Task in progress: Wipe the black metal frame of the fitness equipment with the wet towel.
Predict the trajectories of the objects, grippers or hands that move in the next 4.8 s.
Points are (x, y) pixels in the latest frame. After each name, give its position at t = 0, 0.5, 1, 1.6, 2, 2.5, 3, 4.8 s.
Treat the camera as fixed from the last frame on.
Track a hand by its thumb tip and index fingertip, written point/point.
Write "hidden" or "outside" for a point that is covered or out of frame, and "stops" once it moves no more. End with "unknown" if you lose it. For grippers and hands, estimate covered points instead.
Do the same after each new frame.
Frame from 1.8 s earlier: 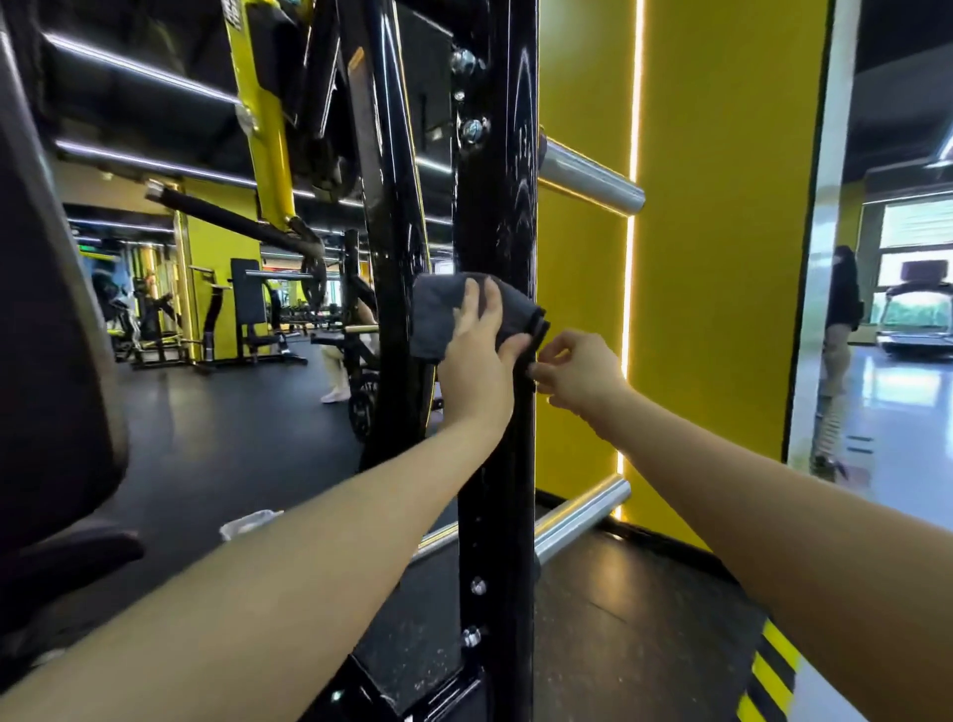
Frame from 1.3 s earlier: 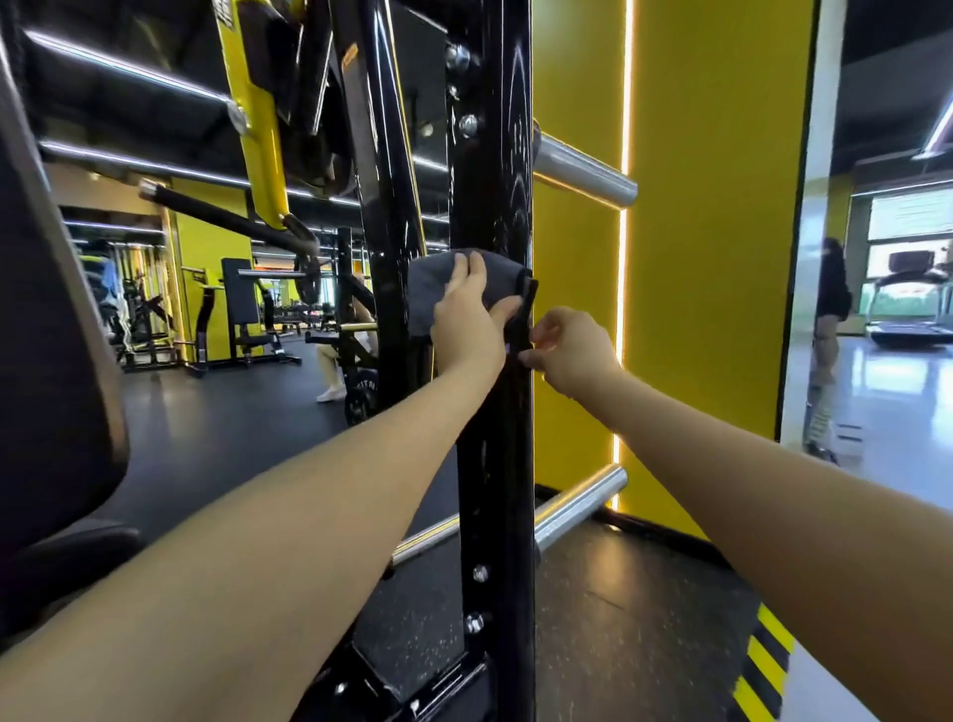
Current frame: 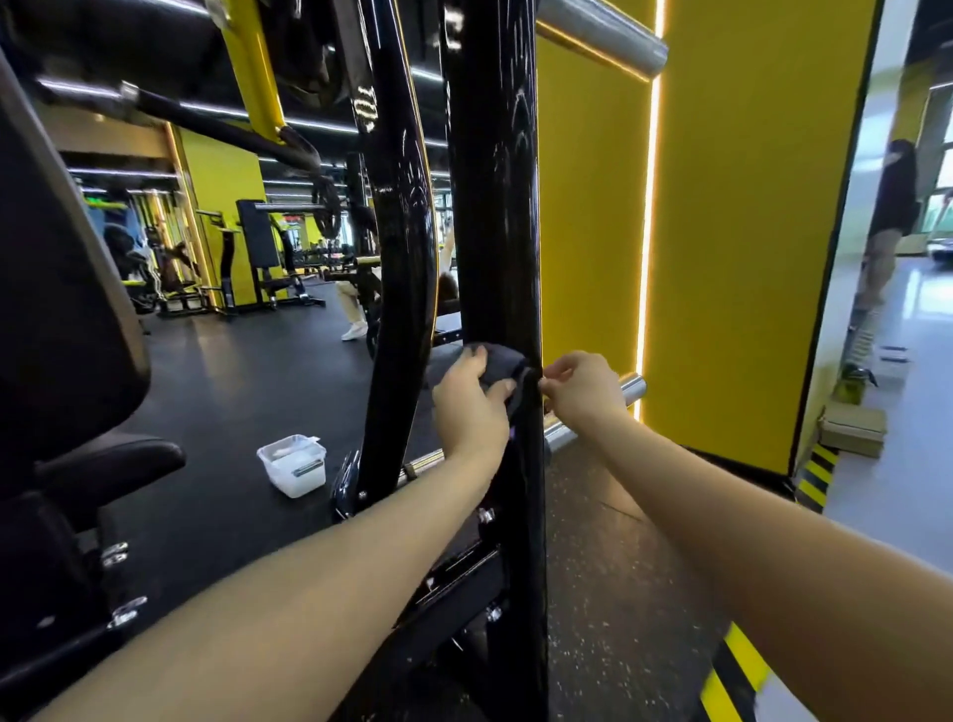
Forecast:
gray and purple towel: (482, 366) (480, 358) (486, 435) (491, 462) (496, 429) (505, 507) (515, 575) (517, 648)
left hand: (501, 383)/(480, 341) (497, 373)/(483, 330) (504, 462)/(498, 413) (470, 458)/(487, 432) (424, 479)/(431, 469) (425, 598)/(429, 554) (407, 600)/(422, 571) (409, 606)/(419, 578)
right hand: (541, 378)/(542, 375) (533, 372)/(542, 365) (532, 425)/(545, 413) (468, 465)/(476, 450) (515, 465)/(483, 419) (519, 559)/(506, 538) (532, 598)/(503, 582) (522, 667)/(515, 661)

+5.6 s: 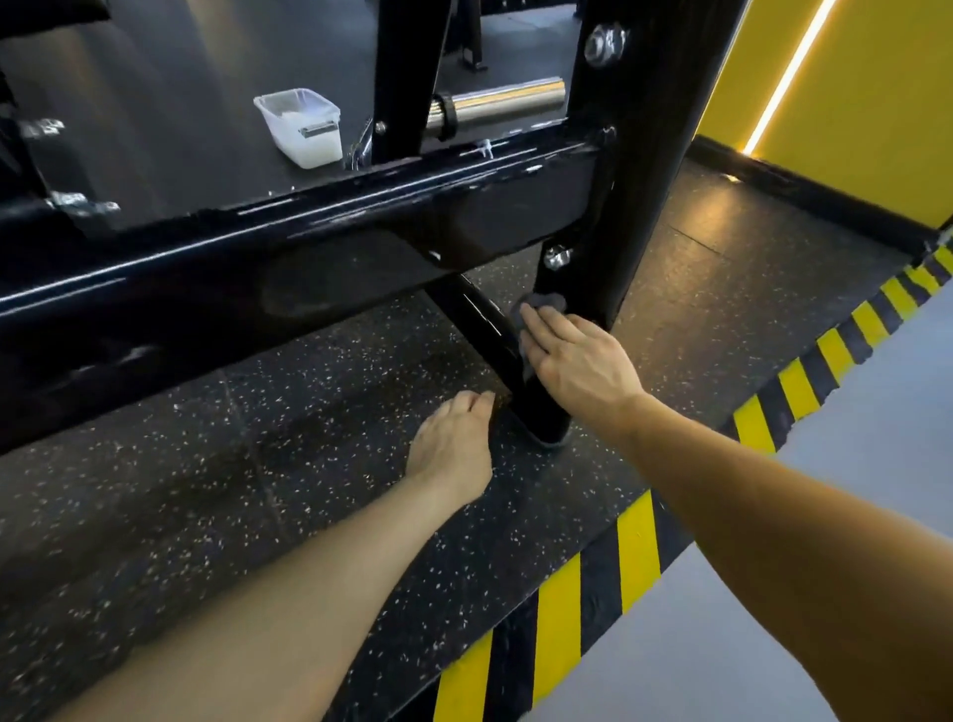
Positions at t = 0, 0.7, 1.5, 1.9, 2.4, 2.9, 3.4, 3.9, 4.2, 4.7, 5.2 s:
gray and purple towel: (536, 317) (600, 506) hidden hidden hidden hidden hidden hidden hidden hidden hidden
left hand: (483, 437)/(488, 374) (506, 511)/(523, 458) unknown
right hand: (538, 360)/(518, 319) (623, 509)/(596, 483) unknown

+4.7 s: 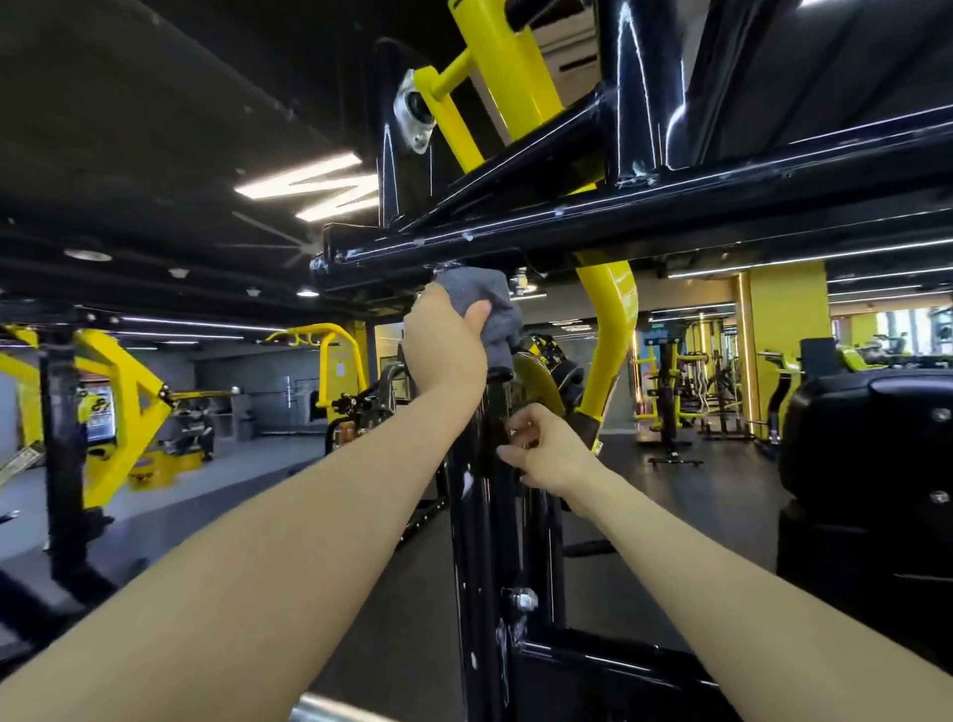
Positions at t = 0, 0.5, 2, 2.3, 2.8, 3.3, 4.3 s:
gray and purple towel: (484, 310) (484, 304) (486, 483) (481, 412) (482, 473) (494, 599) (496, 651)
left hand: (475, 295)/(453, 301) (475, 284)/(452, 289) (484, 475)/(450, 449) (471, 393)/(456, 391) (469, 453)/(455, 464) (481, 594)/(456, 591) (473, 637)/(455, 624)
right hand: (495, 449)/(505, 432) (492, 445)/(506, 437) (521, 524)/(513, 520) (506, 535)/(510, 522) (542, 627)/(511, 562) (544, 646)/(518, 577) (548, 640)/(531, 614)

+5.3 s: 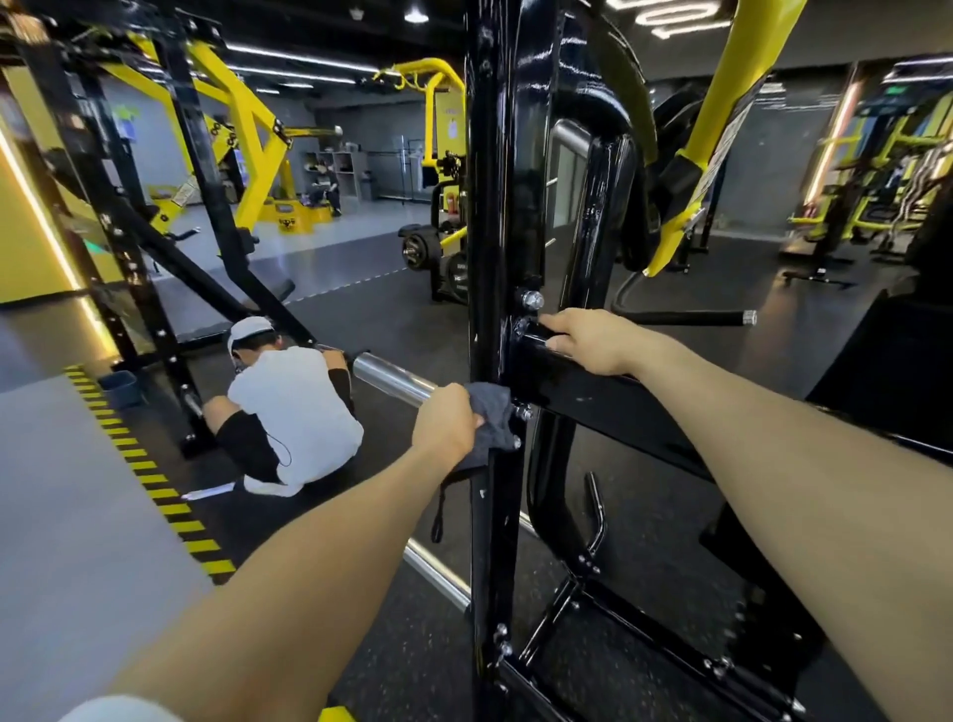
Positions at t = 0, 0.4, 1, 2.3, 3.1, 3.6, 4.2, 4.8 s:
gray and purple towel: (487, 421) (449, 391) (447, 290) (468, 430) (468, 499) (474, 468) (471, 490) (472, 514)
left hand: (470, 408)/(461, 407) (451, 369)/(431, 367) (398, 322)/(409, 328) (434, 433)/(453, 392) (439, 494)/(460, 479) (451, 506)/(469, 488) (449, 512)/(466, 499) (453, 531)/(471, 510)
right hand: (548, 337)/(540, 311) (477, 362)/(470, 345) (475, 309)/(454, 259) (487, 453)/(472, 424) (493, 530)/(470, 489) (508, 489)/(480, 455) (504, 521)/(478, 478) (494, 520)/(476, 500)

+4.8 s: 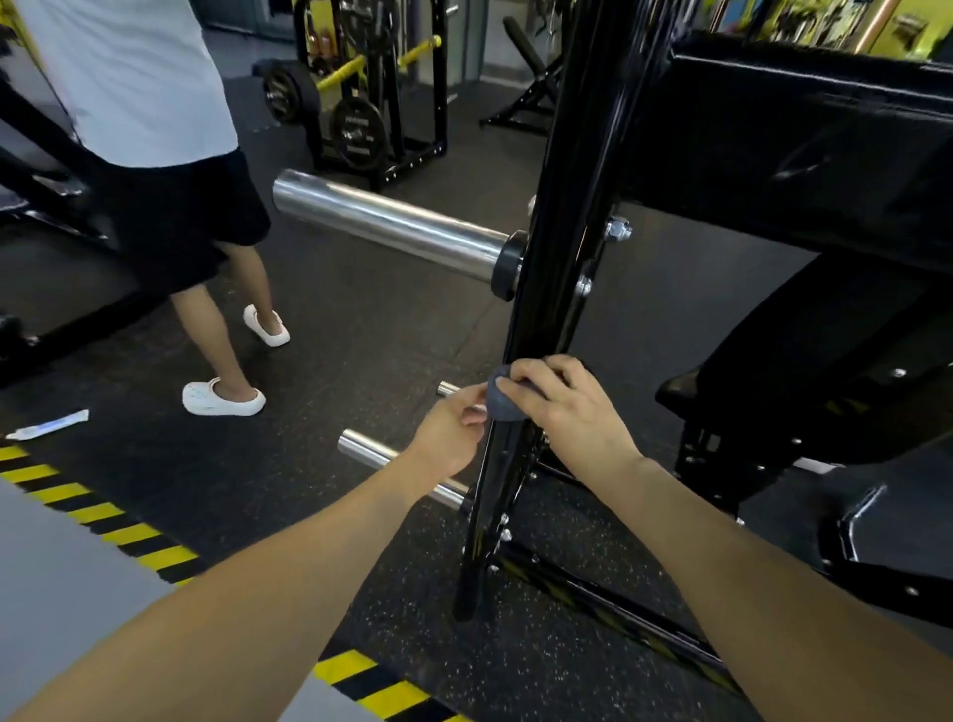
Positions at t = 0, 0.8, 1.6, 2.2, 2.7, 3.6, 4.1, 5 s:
gray and purple towel: (508, 396) (492, 459) (496, 436) (486, 481) (477, 512) (468, 556) (462, 551) (458, 591)
left hand: (473, 421)/(489, 393) (453, 470)/(477, 426) (455, 499)/(484, 463) (447, 510)/(468, 479) (446, 517)/(466, 488) (444, 509)/(463, 489) (436, 551)/(448, 521) (443, 591)/(453, 569)
right hand: (543, 399)/(509, 376) (516, 470)/(489, 452) (519, 448)/(495, 430) (509, 494)/(484, 472) (498, 526)/(476, 505) (486, 557)/(468, 540) (481, 555)/(465, 543) (475, 598)/(462, 586)

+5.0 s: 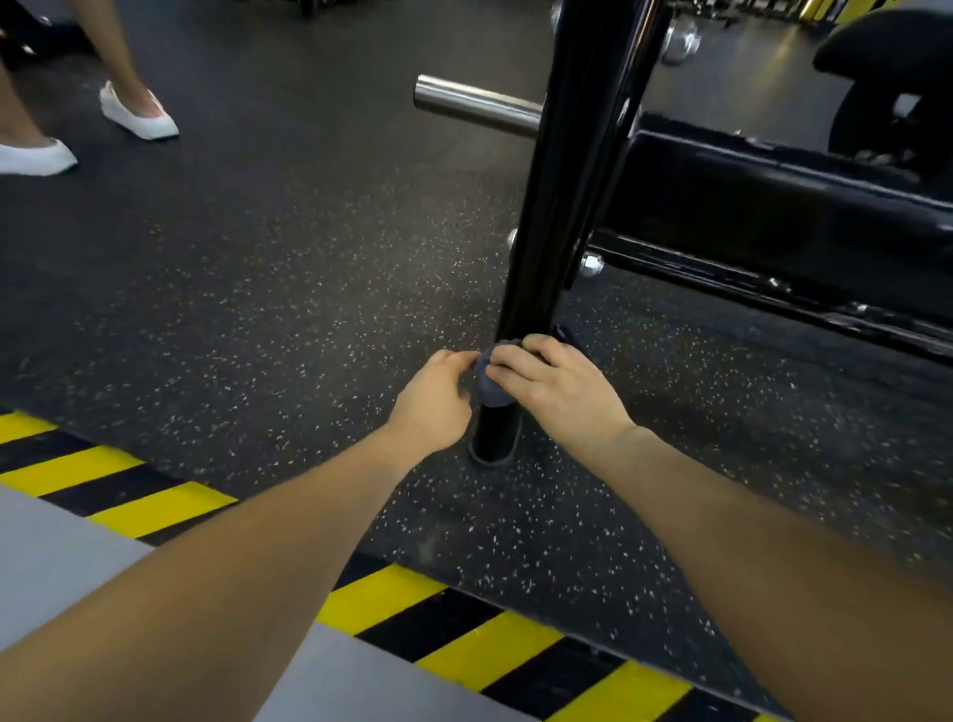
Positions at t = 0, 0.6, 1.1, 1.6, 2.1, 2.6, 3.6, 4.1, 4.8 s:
gray and purple towel: (494, 378) (507, 466) (511, 436) (611, 67) (559, 250) (513, 379) (492, 449) hidden hidden
left hand: (462, 386)/(478, 351) (466, 431)/(471, 430) (479, 400)/(493, 403) (497, 192)/(522, 179) (481, 294)/(500, 291) (471, 352)/(493, 362) (422, 385)/(411, 403) unknown
right hand: (534, 389)/(503, 365) (523, 445)/(526, 427) (497, 453)/(527, 384) (582, 98)/outside (551, 267)/(604, 230) (504, 378)/(537, 369) (489, 405)/(530, 391) unknown

